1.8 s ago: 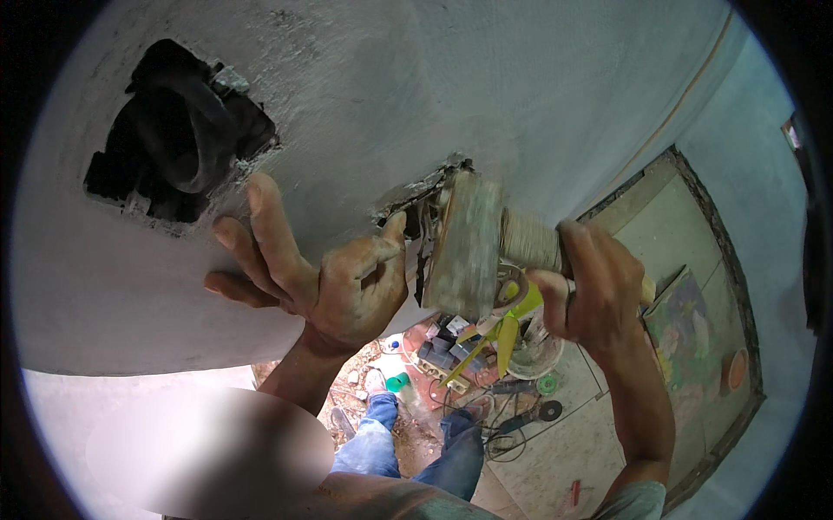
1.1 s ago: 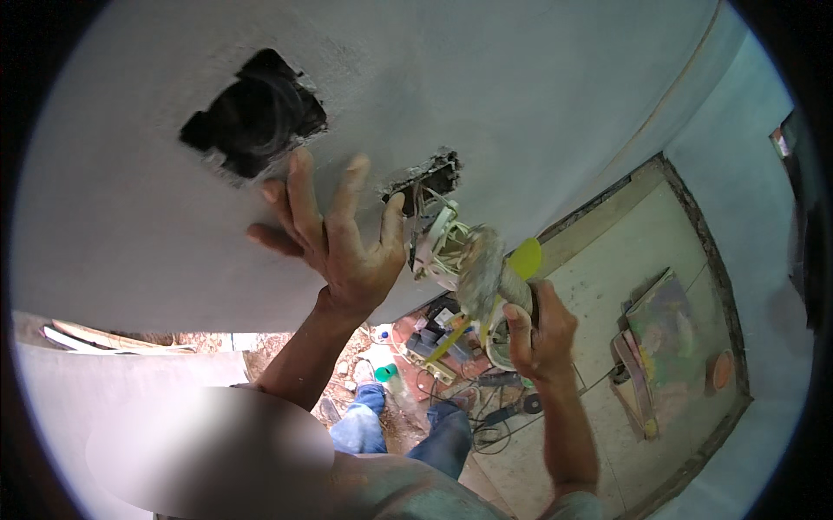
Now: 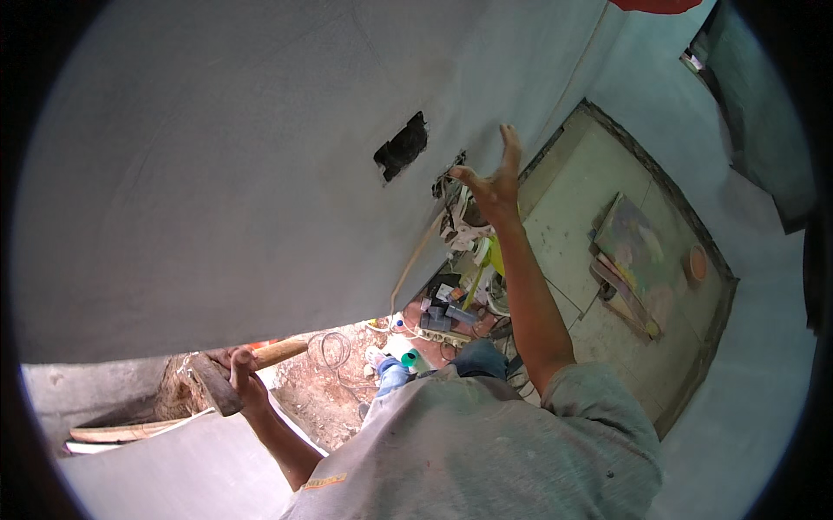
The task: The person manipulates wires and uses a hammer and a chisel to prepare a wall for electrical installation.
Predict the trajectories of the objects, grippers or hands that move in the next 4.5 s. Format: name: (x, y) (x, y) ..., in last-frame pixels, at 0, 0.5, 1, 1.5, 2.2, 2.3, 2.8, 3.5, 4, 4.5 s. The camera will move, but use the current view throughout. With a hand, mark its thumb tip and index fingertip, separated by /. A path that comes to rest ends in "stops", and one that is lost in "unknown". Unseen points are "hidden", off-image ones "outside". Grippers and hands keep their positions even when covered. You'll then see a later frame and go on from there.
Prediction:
wooden-handled club hammer: (232, 372) (227, 405) (223, 402) (354, 382) (446, 207) (453, 209) (446, 204) (468, 211) (470, 214) (460, 206)
left hand: (238, 349)/(223, 346) (227, 356)/(216, 347) (228, 353)/(221, 347) (399, 366)/(376, 369) (405, 216)/(428, 181) (405, 215)/(428, 180) (412, 215)/(418, 184) (419, 201)/(430, 170) (415, 209)/(419, 179) (417, 207)/(439, 171)
right hand: (450, 171)/(507, 129) (440, 185)/(512, 118) (443, 187)/(511, 110) (427, 392)/(413, 330) (432, 229)/(434, 222) (433, 231)/(437, 223) (430, 229)/(436, 220) (447, 227)/(446, 220) (445, 229)/(443, 226) (440, 225)/(443, 217)

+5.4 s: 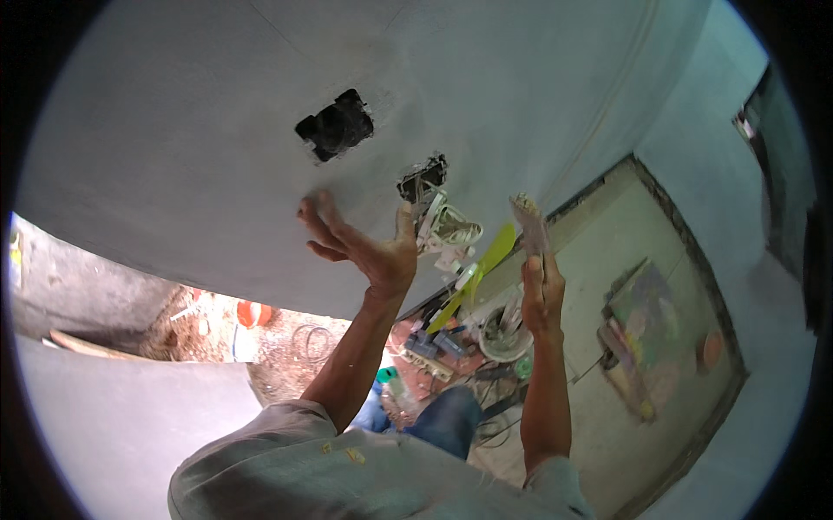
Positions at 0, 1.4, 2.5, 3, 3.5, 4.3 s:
wooden-handled club hammer: (535, 238) (482, 208) (480, 219) (478, 215) (482, 199) (459, 260)
left hand: (406, 206)/(323, 187) (425, 181)/(321, 205) (423, 178)/(329, 197) (422, 179)/(330, 199) (422, 174)/(330, 194) (386, 199)/(404, 188)
right hand: (531, 256)/(526, 251) (485, 224)/(501, 195) (480, 233)/(496, 206) (480, 224)/(497, 202) (487, 213)/(502, 193) (426, 273)/(432, 267)

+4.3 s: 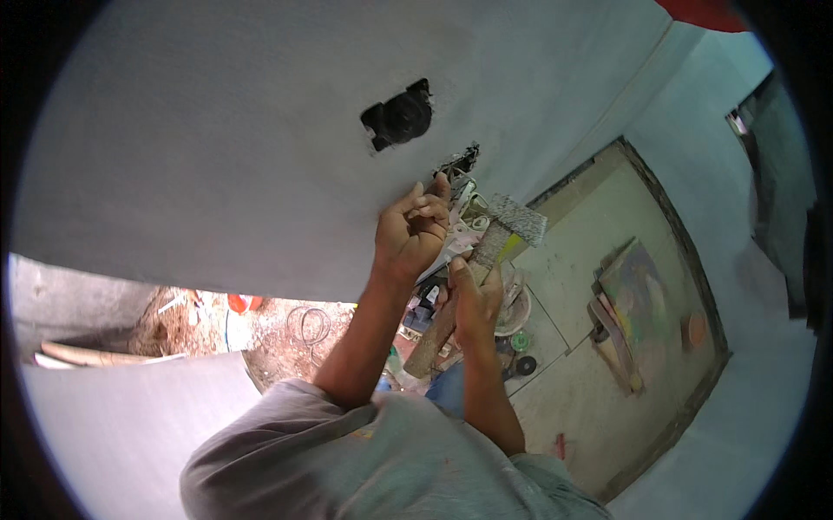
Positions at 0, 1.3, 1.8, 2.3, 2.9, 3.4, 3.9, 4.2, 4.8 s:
wooden-handled club hammer: (489, 250) (436, 368) (338, 363) (176, 326) (161, 348) (163, 314) (168, 334) (156, 353) (219, 346)
left hand: (415, 188)/(433, 177) (405, 326)/(411, 331) (334, 342)/(328, 346) (197, 314)/(188, 318) (188, 326)/(155, 300) (187, 291)/(172, 275) (192, 312)/(165, 288) (188, 332)/(159, 309) (245, 338)/(236, 321)
right hand: (459, 262)/(462, 255) (423, 375)/(428, 384) (454, 207)/(455, 206) (441, 178)/(516, 120) (433, 184)/(519, 117) (433, 181)/(510, 110) (434, 180)/(517, 112) (431, 187)/(517, 124) (503, 244)/(540, 220)

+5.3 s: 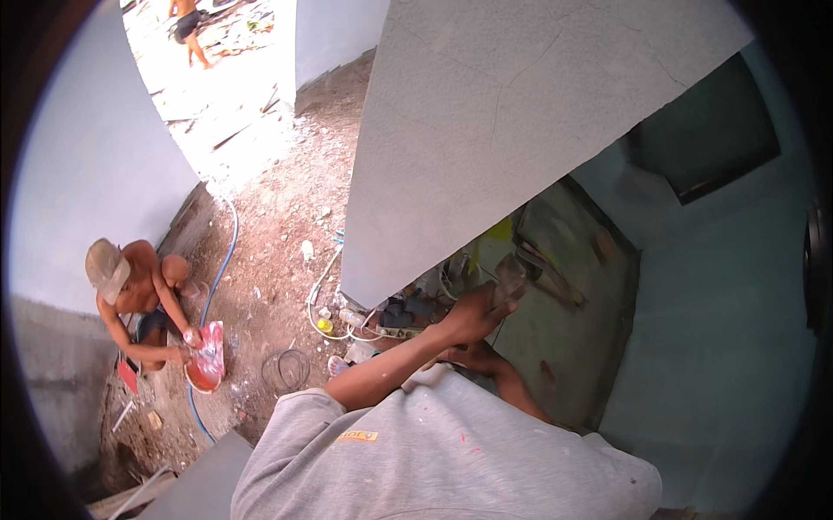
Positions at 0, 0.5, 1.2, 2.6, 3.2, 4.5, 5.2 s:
wooden-handled club hammer: (500, 294) (552, 208) (503, 183) (504, 186) (498, 182) (501, 177) (507, 186)
left hand: (512, 307)/(497, 300) (495, 184)/(510, 177) (472, 182)/(477, 168) (474, 182)/(478, 168) (470, 183)/(475, 169) (471, 174)/(476, 163) (476, 175)/(479, 161)
right hand: (442, 359)/(442, 337) (542, 255)/(537, 250) (493, 196)/(487, 199) (492, 198)/(488, 200) (489, 193)/(485, 196) (493, 185)/(486, 190) (498, 195)/(491, 197)

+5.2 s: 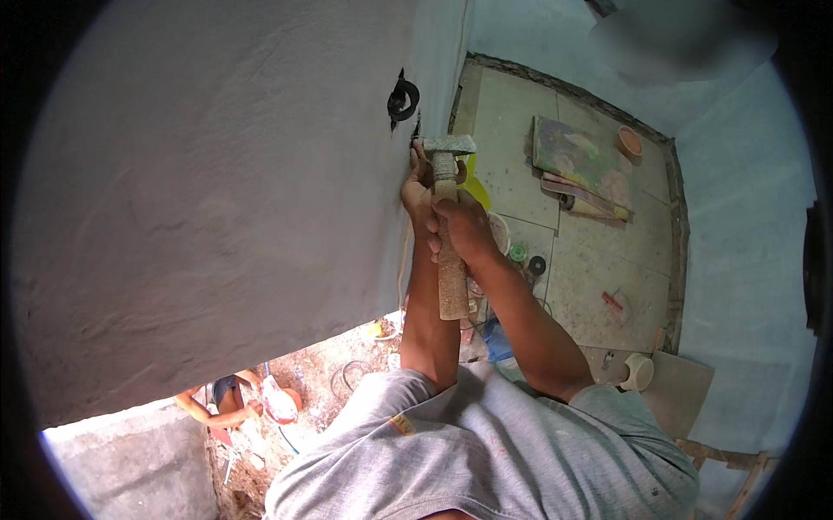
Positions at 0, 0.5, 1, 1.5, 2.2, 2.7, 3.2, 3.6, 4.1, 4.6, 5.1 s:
wooden-handled club hammer: (445, 181) (479, 181) (501, 302) (431, 337) (406, 365) (408, 371) (407, 368) (406, 372) (404, 379) stops
left hand: (422, 166)/(422, 146) (406, 160)/(406, 144) (474, 322)/(470, 317) (442, 333)/(442, 327) (417, 367)/(415, 365) (418, 373)/(417, 371) (418, 370)/(416, 369) (416, 374)/(413, 371) (415, 381)/(412, 377) stops
right hand: (435, 199)/(431, 202) (472, 204)/(468, 206) (509, 329)/(510, 318) (437, 252)/(429, 217) (402, 180)/(409, 144) (407, 151)/(407, 125) (408, 128)/(409, 121) (413, 126)/(413, 121) (408, 127)/(409, 122) (405, 119)/(406, 127) (422, 124)/(412, 123)

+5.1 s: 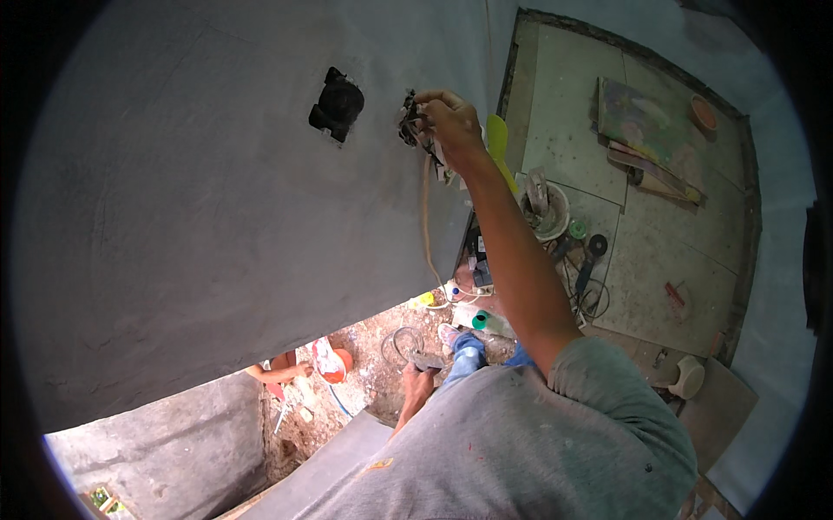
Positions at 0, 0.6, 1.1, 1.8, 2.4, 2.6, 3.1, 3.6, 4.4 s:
wooden-handled club hammer: (426, 363) (425, 367) (425, 370) (425, 372) (420, 372) (419, 376) (411, 387) hidden hidden
left hand: (437, 368)/(433, 361) (437, 372)/(432, 365) (437, 375)/(431, 370) (436, 376)/(430, 372) (433, 376)/(428, 372) (433, 379)/(427, 374) (421, 396)/(413, 390) unknown
right hand: (424, 104)/(416, 103) (403, 118)/(410, 105) (401, 113)/(406, 108) (405, 112)/(409, 110) (402, 115)/(412, 110) (423, 141)/(432, 135) (417, 351)/(411, 329) (423, 116)/(420, 105) (408, 125)/(405, 112)

